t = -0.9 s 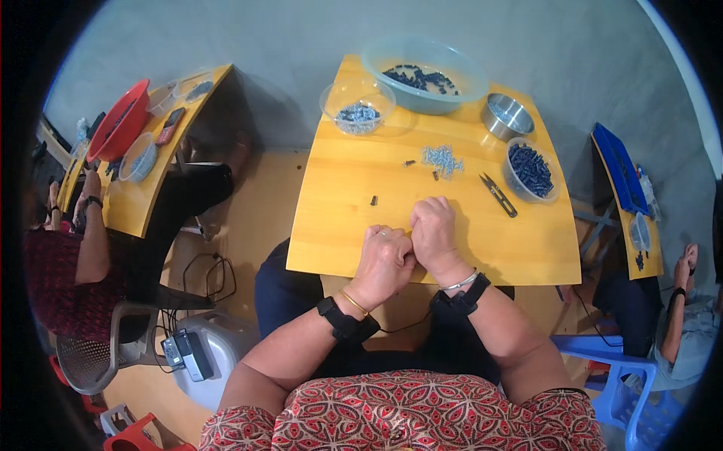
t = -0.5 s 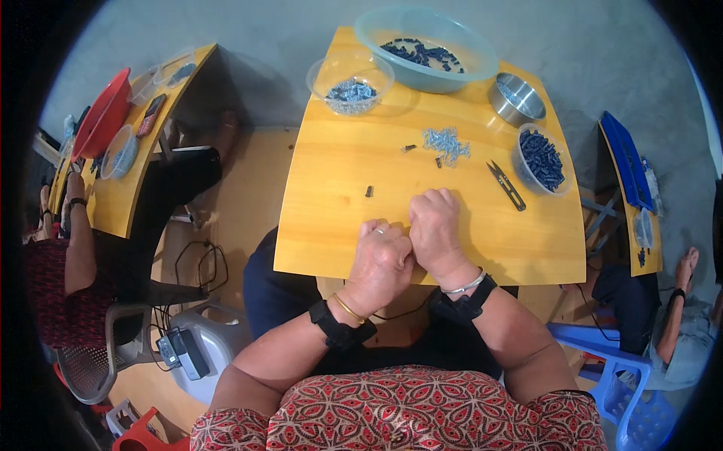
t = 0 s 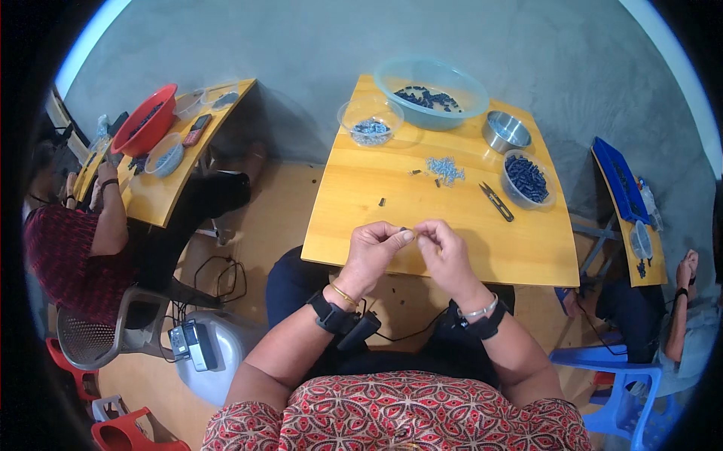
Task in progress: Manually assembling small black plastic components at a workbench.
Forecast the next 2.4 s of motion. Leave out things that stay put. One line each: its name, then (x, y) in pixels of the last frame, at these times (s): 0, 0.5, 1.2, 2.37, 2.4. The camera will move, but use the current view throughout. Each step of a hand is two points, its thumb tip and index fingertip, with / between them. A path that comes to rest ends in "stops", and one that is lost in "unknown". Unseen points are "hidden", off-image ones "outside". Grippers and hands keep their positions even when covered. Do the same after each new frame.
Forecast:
small black plastic component: (411, 232) (425, 253) (428, 267) hidden hidden
left hand: (408, 239)/(406, 245) (410, 251)/(414, 259) (411, 269)/(410, 279) (353, 218)/(358, 211) (352, 216)/(358, 210)
right hand: (423, 241)/(421, 236) (436, 260)/(435, 254) (436, 274)/(435, 263) (439, 194)/(437, 182) (431, 193)/(429, 179)

